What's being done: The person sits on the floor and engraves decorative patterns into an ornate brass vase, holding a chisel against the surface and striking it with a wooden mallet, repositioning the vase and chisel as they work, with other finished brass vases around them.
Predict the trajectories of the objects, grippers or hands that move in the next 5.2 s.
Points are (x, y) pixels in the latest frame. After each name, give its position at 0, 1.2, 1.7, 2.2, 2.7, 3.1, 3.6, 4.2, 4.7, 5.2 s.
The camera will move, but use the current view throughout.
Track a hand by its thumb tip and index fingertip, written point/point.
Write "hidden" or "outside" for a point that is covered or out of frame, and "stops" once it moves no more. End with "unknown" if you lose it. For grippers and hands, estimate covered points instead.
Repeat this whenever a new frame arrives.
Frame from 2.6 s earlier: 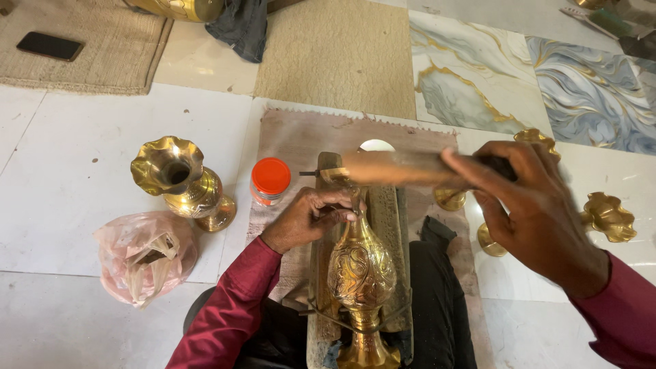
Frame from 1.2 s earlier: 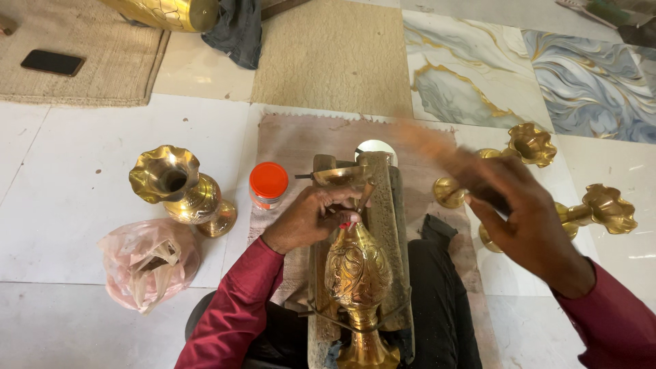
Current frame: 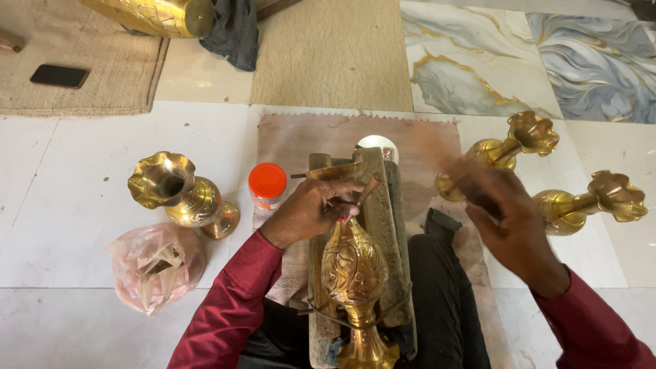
flat wooden mallet stick: (457, 170) (434, 189) (440, 185) (443, 184) (433, 187) (428, 188) (441, 186) (420, 178) (388, 141) (378, 96)
small metal chisel: (361, 199) (365, 199) (365, 193) (364, 195) (365, 192) (367, 191) (370, 193) (333, 193) (340, 190) (340, 187)
left hand: (355, 212)/(367, 186) (357, 213)/(370, 186) (359, 207)/(370, 182) (356, 208)/(369, 184) (356, 209)/(366, 189) (359, 209)/(368, 185) (359, 211)/(372, 185) (342, 206)/(336, 184) (345, 204)/(336, 165) (346, 202)/(337, 167)
right hand: (469, 211)/(457, 171) (467, 221)/(463, 178) (452, 222)/(457, 178) (452, 216)/(459, 174) (446, 224)/(450, 183) (445, 220)/(449, 182) (446, 225)/(451, 185) (441, 217)/(441, 175) (427, 170)/(415, 129) (407, 154)/(402, 103)

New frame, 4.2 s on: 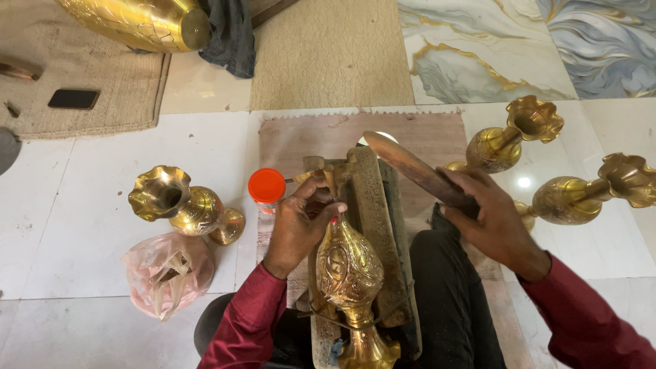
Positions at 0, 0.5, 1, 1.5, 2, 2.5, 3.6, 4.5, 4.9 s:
flat wooden mallet stick: (421, 173) (383, 138) (370, 94) (363, 145) (370, 146) (379, 129) (358, 106) (350, 131) (316, 106)
small metal chisel: (333, 194) (339, 191) (339, 187) (341, 186) (341, 186) (330, 192) (332, 191) (317, 190) (311, 189)
left hand: (343, 206)/(335, 185) (346, 205)/(334, 166) (347, 203)/(335, 168) (347, 202)/(336, 166) (347, 200)/(337, 163) (340, 200)/(324, 161) (343, 198)/(329, 158) (336, 192)/(320, 155) (337, 188)/(320, 152)
right hand: (446, 212)/(443, 169) (425, 165)/(410, 124) (404, 150)/(394, 99) (408, 162)/(383, 122) (415, 166)/(389, 127) (418, 162)/(397, 115) (394, 147)/(373, 99) (399, 155)/(373, 111) (364, 136)/(334, 89)

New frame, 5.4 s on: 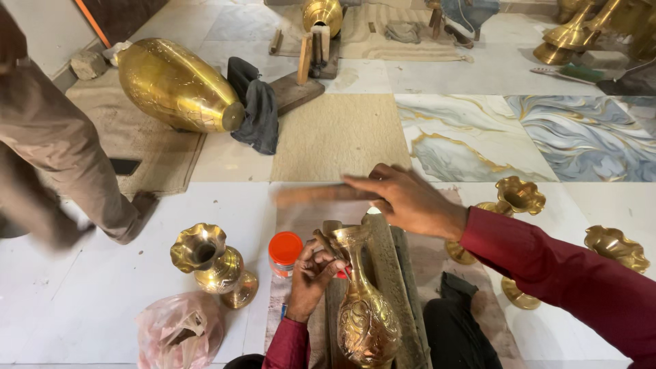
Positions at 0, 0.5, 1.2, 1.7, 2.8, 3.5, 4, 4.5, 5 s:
flat wooden mallet stick: (330, 193) (329, 198) (369, 214) (387, 201) (394, 224) (420, 220) (435, 216) (448, 208) (446, 224)
small metal chisel: (329, 249) (332, 252) (343, 259) (354, 260) (354, 260) (370, 255) (374, 256) (374, 257) (362, 258)
left hand: (354, 250)/(341, 217) (354, 252)/(342, 219) (360, 262)/(352, 237) (367, 269)/(365, 241) (367, 266)/(369, 236) (371, 273)/(372, 244) (375, 274)/(377, 243) (374, 275)/(378, 244) (367, 266)/(368, 234)
right hand: (373, 208)/(340, 176) (376, 212)/(343, 180) (411, 237)/(391, 200) (420, 233)/(400, 196) (446, 242)/(416, 209) (438, 251)/(423, 210) (442, 255)/(428, 213) (448, 251)/(439, 217) (454, 266)/(453, 226)

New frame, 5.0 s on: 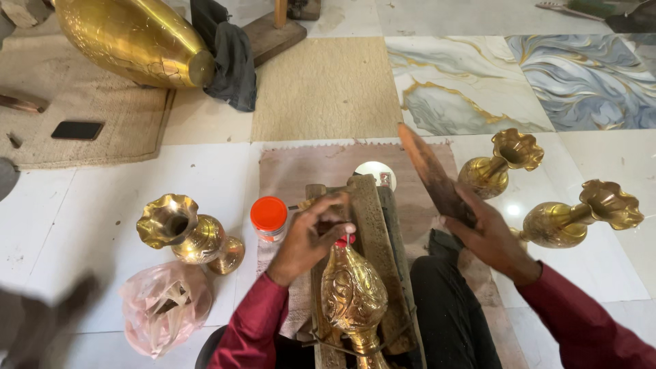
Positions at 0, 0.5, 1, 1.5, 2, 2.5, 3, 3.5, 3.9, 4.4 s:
flat wooden mallet stick: (436, 178) (372, 238) (364, 245) (420, 206) (435, 174) (427, 157) (429, 159) (439, 160) (426, 166) (415, 179)
small metal chisel: (346, 217) (296, 240) (298, 231) (349, 220) (356, 215) (359, 214) stops
left hand: (352, 226)/(352, 193) (307, 243)/(283, 230) (311, 232)/(287, 212) (351, 236)/(348, 202) (359, 234)/(362, 198) stops
right hand: (443, 222)/(443, 181) (369, 292)/(366, 261) (356, 309)/(369, 280) (425, 252)/(423, 227) (417, 217)/(416, 211) (405, 204)/(404, 197) (406, 204)/(404, 197) (409, 207)/(408, 200) (403, 209)/(403, 202) (407, 211)/(409, 191)

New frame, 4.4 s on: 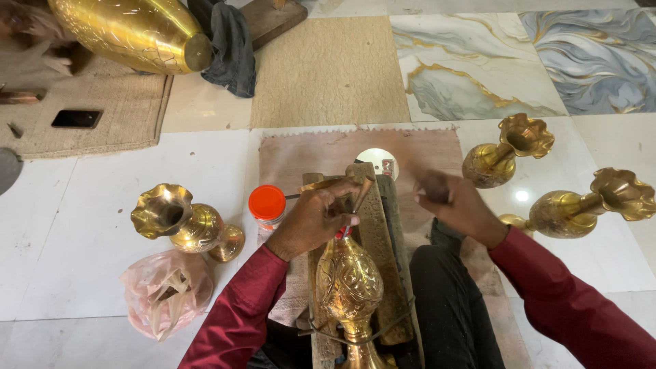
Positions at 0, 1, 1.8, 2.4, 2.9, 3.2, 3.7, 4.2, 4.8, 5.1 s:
flat wooden mallet stick: (412, 166) (433, 191) (438, 189) (425, 161) (430, 159) (414, 175) (432, 169) (443, 150) (421, 212) (374, 248)
small metal chisel: (359, 202) (362, 207) (358, 205) (351, 201) (352, 199) (354, 199) (354, 200) (355, 203) (301, 192) (297, 220)
left hand: (357, 221)/(360, 186) (361, 223)/(370, 194) (356, 220)/(363, 193) (353, 219)/(348, 186) (353, 219)/(354, 186) (354, 219)/(357, 185) (356, 219)/(360, 183) (356, 220)/(363, 184) (320, 199)/(305, 170) (308, 221)/(288, 199)
right hand: (403, 199)/(406, 178) (440, 232)/(440, 201) (450, 228)/(454, 183) (442, 203)/(432, 160) (445, 199)/(437, 154) (452, 199)/(437, 157) (455, 196)/(448, 154) (454, 196)/(452, 152) (422, 253)/(422, 226) (357, 302)/(381, 265)

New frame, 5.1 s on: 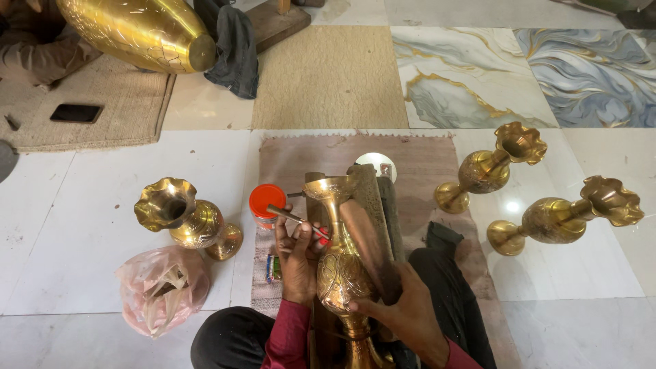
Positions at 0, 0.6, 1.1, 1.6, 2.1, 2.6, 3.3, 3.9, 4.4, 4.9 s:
flat wooden mallet stick: (371, 250) (376, 235) (409, 219) (441, 195) (428, 197) (430, 173) (430, 171) (418, 178) (442, 168) (417, 186)
small metal chisel: (296, 220) (300, 218) (360, 211) (363, 211) (362, 204) (347, 201) (350, 200) (350, 200) (351, 203) (350, 206)
left hand: (308, 221)/(288, 199) (312, 227)/(296, 203) (353, 227)/(365, 199) (358, 223)/(375, 197) (355, 219)/(365, 193) (348, 218)/(345, 185) (348, 218)/(348, 188) (351, 219)/(355, 187) stops
right hand: (354, 303)/(378, 267) (361, 287)/(364, 272) (422, 256)/(423, 228) (449, 235)/(449, 197) (459, 230)/(454, 187) (447, 205)/(444, 165) (452, 200)/(447, 159) (454, 204)/(441, 164) (453, 203)/(452, 161) (452, 215)/(439, 177)

